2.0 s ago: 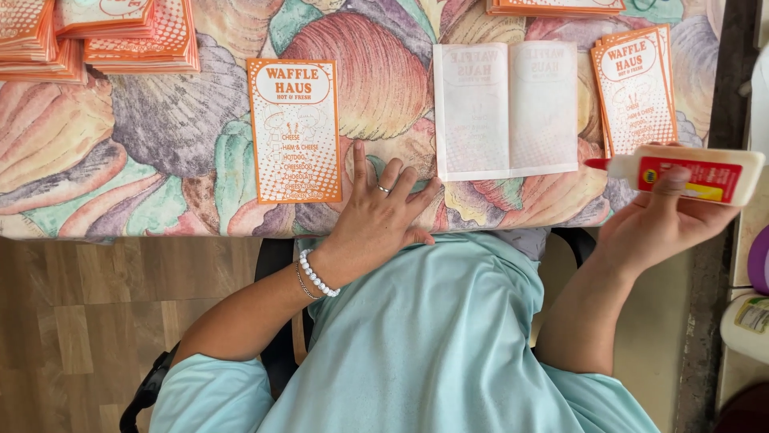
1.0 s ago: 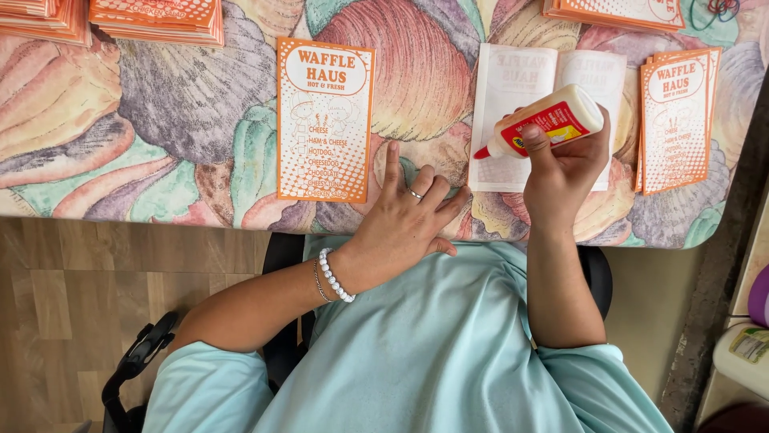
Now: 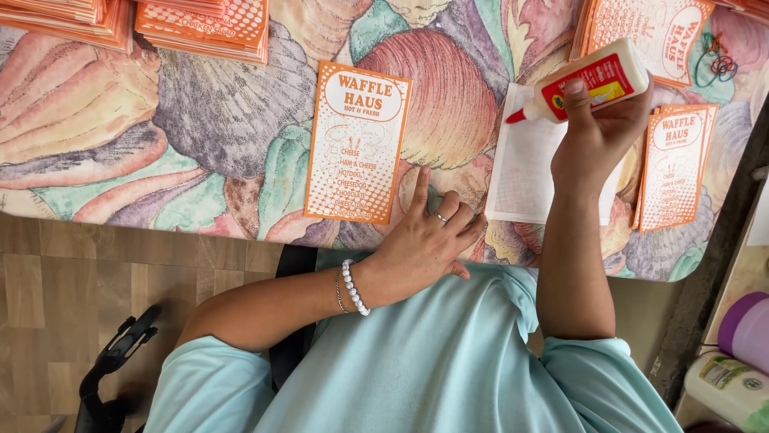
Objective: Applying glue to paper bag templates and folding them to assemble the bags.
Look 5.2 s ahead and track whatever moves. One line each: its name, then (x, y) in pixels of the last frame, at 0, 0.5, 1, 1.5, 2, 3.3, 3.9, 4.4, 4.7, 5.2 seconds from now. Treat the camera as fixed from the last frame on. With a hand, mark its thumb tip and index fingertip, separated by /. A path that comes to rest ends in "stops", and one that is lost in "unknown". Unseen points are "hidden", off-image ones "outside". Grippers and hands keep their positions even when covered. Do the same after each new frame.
white glue bottle with red cap: (585, 84) (652, 50) outside (725, 268) (700, 255) outside stops
Waffle Haus paper bag template: (548, 156) (548, 156) (558, 181) (496, 164) (527, 206) (575, 186) (581, 216) (579, 221) (562, 222) (525, 215)
left hand: (466, 279)/(480, 213) (478, 280)/(468, 230) (595, 231)/(571, 210) (551, 154)/(618, 118) (623, 184)/(644, 194) (569, 208)/(570, 204) (688, 230)/(694, 220) (695, 233)/(702, 235) (696, 249)/(700, 256) (632, 245)/(607, 226)
right hand: (574, 78)/(606, 74) (641, 41)/(657, 51) outside (724, 263)/(726, 289) (699, 250)/(716, 264) (690, 271)/outside (685, 242)/outside (688, 245)/outside (681, 237)/(677, 236) outside

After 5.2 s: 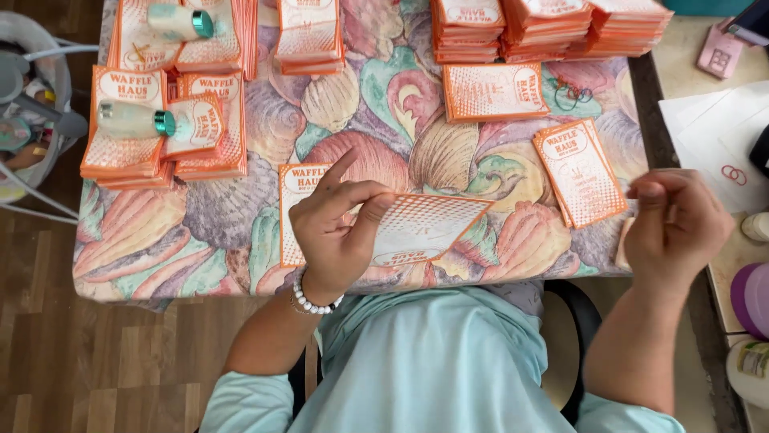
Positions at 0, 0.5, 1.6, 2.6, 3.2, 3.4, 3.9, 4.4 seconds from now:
Waffle Haus paper bag template: (423, 227) (469, 227) (484, 234) (416, 201) (443, 216) (447, 217) (462, 212) (456, 227)
left hand: (387, 193)/(386, 191) (402, 211)/(408, 205) (477, 202)/(480, 188) (359, 170)/(359, 170) (387, 184)/(386, 184) (391, 185)/(390, 184) (424, 200)/(418, 160) (450, 200)/(451, 203)
right hand: (654, 172)/(637, 192) (507, 195)/(568, 135) (490, 199)/(489, 201) (600, 175)/(591, 179) (505, 180)/(505, 186) (510, 182)/(509, 187) (519, 181)/(517, 187) (463, 197)/(464, 199)

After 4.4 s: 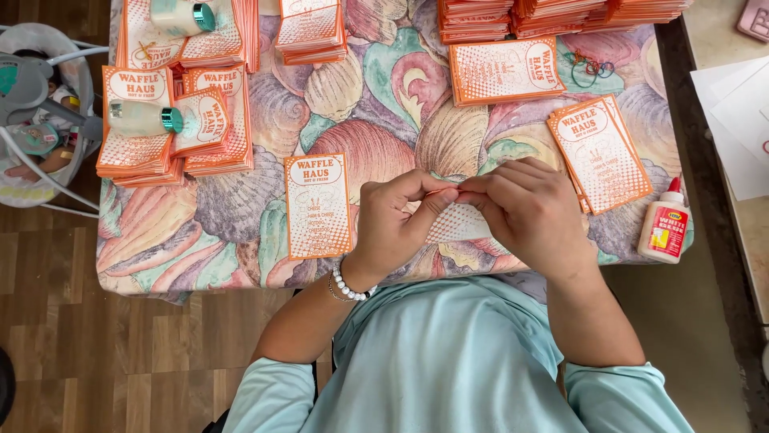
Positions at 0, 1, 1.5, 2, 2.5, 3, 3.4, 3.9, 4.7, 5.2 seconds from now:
Waffle Haus paper bag template: (459, 218) (445, 211) (455, 213) (459, 221) (459, 218) (454, 200) (438, 210) (420, 194) (485, 308) (604, 151)
left hand: (452, 190)/(454, 193) (388, 186)/(387, 183) (397, 192)/(393, 174) (398, 191)/(395, 189) (399, 190)/(398, 189) (414, 186)/(415, 182) (420, 191)/(417, 186) (362, 165)/(355, 161) (446, 217)/(450, 210) (355, 264)/(345, 214)
right hand: (466, 187)/(467, 188) (524, 173)/(578, 121) (531, 181)/(603, 131) (535, 181)/(604, 127) (534, 179)/(600, 122) (470, 207)/(501, 152) (470, 187)/(475, 190) (578, 163)/(581, 131) (501, 262)/(495, 256) (640, 138)/(651, 109)

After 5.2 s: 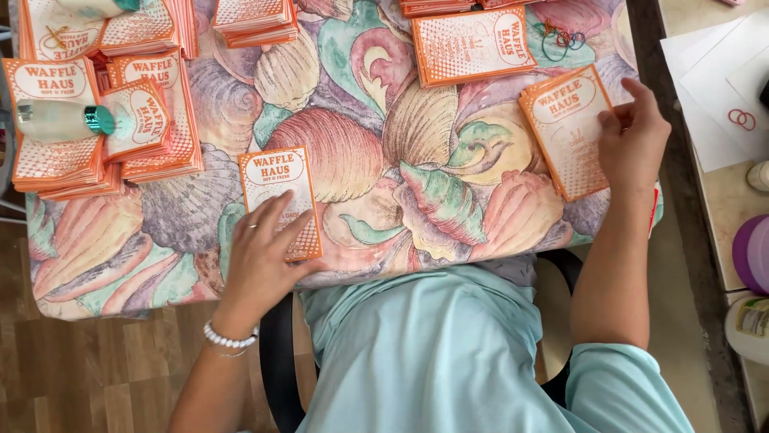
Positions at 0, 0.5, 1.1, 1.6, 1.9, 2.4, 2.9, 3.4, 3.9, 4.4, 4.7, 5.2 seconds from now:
white glue bottle with red cap: (655, 210) (629, 197) (595, 187) (462, 179) (497, 164) (452, 179) (408, 194) (406, 196) (414, 207) (393, 199) (391, 199) (401, 198)
Waffle Haus paper bag template: (280, 202) (317, 197) (426, 165) (421, 164) (438, 149) (448, 145) stops
left hand: (325, 265)/(309, 213) (346, 242)/(341, 230) (447, 190)/(449, 178) (423, 215)/(423, 198) (416, 250)/(398, 220) (406, 247)/(403, 210) (399, 255)/(399, 214) stops
right hand: (612, 113)/(622, 82) (606, 213)/(657, 186) (613, 197)/(613, 156) (497, 178)/(480, 175) (535, 164)/(523, 160) unknown

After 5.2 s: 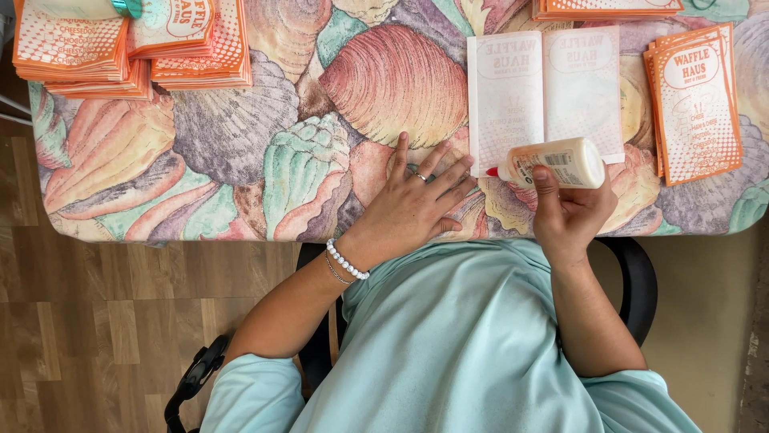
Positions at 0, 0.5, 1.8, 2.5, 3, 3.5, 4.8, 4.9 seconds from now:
white glue bottle with red cap: (552, 165) (602, 160) (575, 154) (534, 92) (534, 33) outside (756, 191) (756, 194)
Waffle Haus paper bag template: (544, 100) (544, 100) (544, 100) (544, 100) (544, 100) (544, 100) (537, 139) (534, 143)
left hand: (465, 229)/(477, 179) (461, 226)/(475, 183) (458, 232)/(471, 182) (458, 230)/(467, 181) (458, 231)/(468, 181) (460, 238)/(467, 180) (506, 98)/(531, 49) (506, 101)/(524, 73)
right hand: (540, 171)/(567, 151) (593, 163)/(617, 153) (570, 158)/(573, 163) (524, 96)/(539, 100) (523, 35)/(544, 47) outside (768, 194)/outside (768, 195)/outside

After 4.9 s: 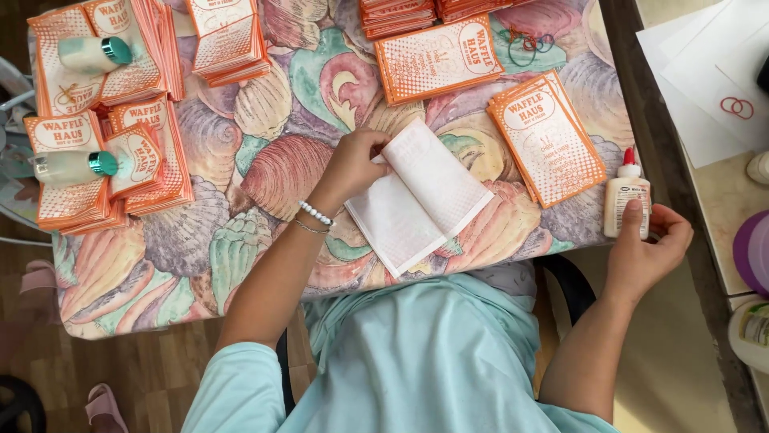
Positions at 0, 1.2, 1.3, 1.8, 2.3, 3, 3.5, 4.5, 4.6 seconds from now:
white glue bottle with red cap: (627, 202) (598, 222) stops
Waffle Haus paper bag template: (417, 198) (406, 239) (416, 223) (410, 218) (405, 233) (402, 235) (364, 241) (373, 225) (379, 226)
left hand: (387, 170)/(392, 148) (394, 232)/(394, 200) (395, 214)/(402, 210) (393, 218)/(387, 180) (376, 202)/(377, 198) (359, 214)/(360, 212) (350, 217)/(351, 219) (355, 217)/(339, 185) (359, 207)/(358, 200)
right hand: (637, 201)/(652, 212) (428, 225)/(409, 185) (430, 221)/(423, 170) (433, 210)/(454, 143) (443, 202)/(490, 135) (458, 199)/(502, 141) (365, 213)/(374, 212) (402, 205)/(383, 165) (403, 207)/(383, 166)

